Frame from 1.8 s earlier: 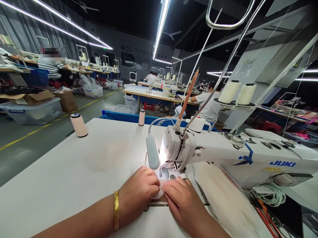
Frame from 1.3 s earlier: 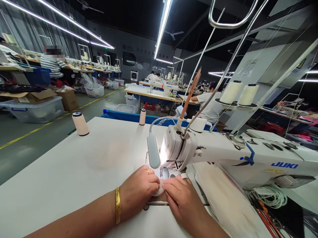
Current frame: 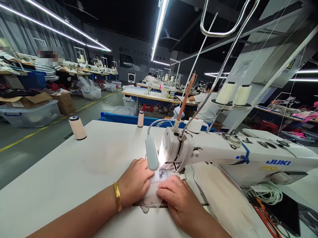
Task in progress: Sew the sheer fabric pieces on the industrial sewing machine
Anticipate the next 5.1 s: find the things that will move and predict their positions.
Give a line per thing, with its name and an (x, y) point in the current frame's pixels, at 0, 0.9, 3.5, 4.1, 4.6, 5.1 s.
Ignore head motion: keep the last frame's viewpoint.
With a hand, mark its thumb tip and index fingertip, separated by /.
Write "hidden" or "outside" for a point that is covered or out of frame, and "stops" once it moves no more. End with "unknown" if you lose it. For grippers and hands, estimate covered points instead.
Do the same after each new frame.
sheer pale fabric piece: (154, 187) (161, 187) (123, 228) outside (19, 228) (90, 164)
left hand: (147, 177)/(147, 182) (154, 191)/(157, 197) (124, 169)/(129, 168) (60, 198)/(82, 188) (63, 176)/(77, 177) unknown
right hand: (173, 191)/(162, 195) (175, 195)/(165, 198) (157, 211)/(142, 200) (90, 207)/(109, 199) (91, 178)/(109, 175) (113, 139)/(120, 145)

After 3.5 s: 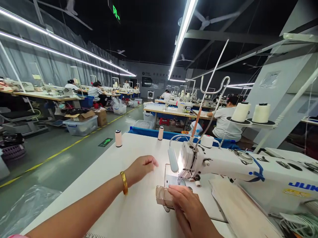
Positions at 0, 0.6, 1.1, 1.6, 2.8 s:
sheer pale fabric piece: (161, 195) (117, 198) (117, 182) (132, 162) (135, 163)
left hand: (155, 169)/(157, 169) (123, 177)/(131, 177) (124, 166)/(126, 170) unknown
right hand: (178, 206)/(168, 192) (140, 185)/(147, 186) (138, 170)/(145, 172) (144, 147)/(148, 152) (147, 156)/(143, 153)

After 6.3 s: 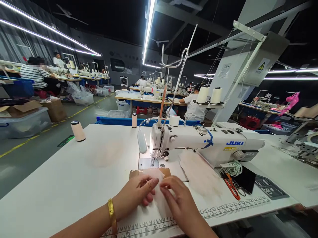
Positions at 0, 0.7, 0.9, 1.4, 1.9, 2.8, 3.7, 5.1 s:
sheer pale fabric piece: (153, 192) (145, 194) (151, 194) (152, 190) stops
left hand: (160, 180)/(154, 190) (146, 178)/(142, 174) (150, 180)/(147, 179) (151, 176)/(149, 179) (155, 173)/(148, 180) (155, 174)/(148, 176) (154, 175)/(151, 173) (148, 173)/(150, 178)
right hand: (163, 190)/(159, 192) (158, 206)/(151, 204) (165, 196)/(160, 190) (154, 174)/(156, 178) (154, 171)/(155, 175) (156, 171)/(157, 178) (156, 172)/(157, 179) (159, 173)/(154, 175)

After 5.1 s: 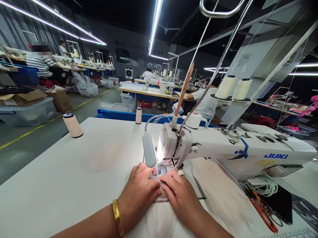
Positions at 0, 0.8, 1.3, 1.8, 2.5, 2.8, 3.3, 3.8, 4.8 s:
sheer pale fabric piece: (161, 205) (163, 199) (163, 195) (164, 187) (164, 177) (161, 190) (161, 188) (161, 181) (159, 184)
left hand: (154, 183)/(156, 191) (156, 184)/(155, 188) (161, 195)/(156, 187) (149, 188)/(151, 192) (159, 183)/(155, 188) (161, 193)/(151, 204) (157, 186)/(151, 198) (161, 178)/(154, 190) (152, 185)/(152, 194)
right hand: (167, 183)/(161, 186) (171, 180)/(160, 179) (171, 178)/(160, 177) (173, 186)/(166, 190) (174, 175)/(168, 178) (169, 191)/(174, 202) (169, 188)/(173, 197) (168, 181)/(162, 184) (173, 191)/(162, 195)

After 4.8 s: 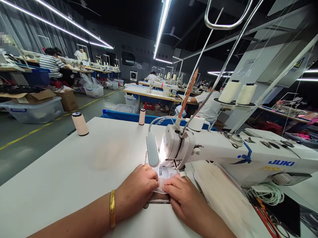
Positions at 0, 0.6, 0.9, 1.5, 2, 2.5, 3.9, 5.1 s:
sheer pale fabric piece: (160, 185) (162, 185) (161, 182) (160, 179) (158, 187) (163, 188) (162, 187) (160, 177)
left hand: (154, 185)/(153, 195) (149, 190)/(155, 197) (153, 180)/(153, 191) (152, 174)/(152, 184) (159, 194)/(150, 192) (154, 189)/(153, 198) (156, 191)/(157, 203) (155, 171)/(154, 181)
right hand: (174, 192)/(163, 196) (175, 190)/(162, 191) (175, 188)/(162, 187) (174, 184)/(163, 185) (167, 190)/(158, 188) (175, 190)/(172, 198) (173, 193)/(166, 200) (168, 180)/(160, 180)

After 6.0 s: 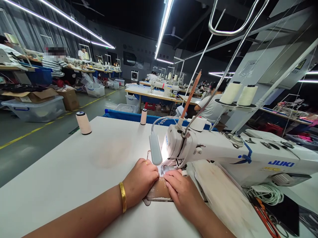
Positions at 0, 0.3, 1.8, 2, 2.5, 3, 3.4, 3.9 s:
sheer pale fabric piece: (161, 177) (160, 174) (156, 201) (156, 201) (160, 202) (162, 203) stops
left hand: (154, 174)/(154, 183) (154, 173)/(154, 177) (150, 189)/(150, 182) (157, 186)/(156, 180) (167, 183)/(156, 189) (166, 183)/(159, 192) (164, 186)/(159, 184) (165, 187)/(159, 188)
right hand: (170, 181)/(162, 181) (170, 180)/(162, 178) (167, 198)/(167, 203) (162, 193)/(169, 200) (166, 183)/(164, 181) (167, 181)/(168, 188) (167, 182)/(169, 191) (167, 183)/(168, 191)

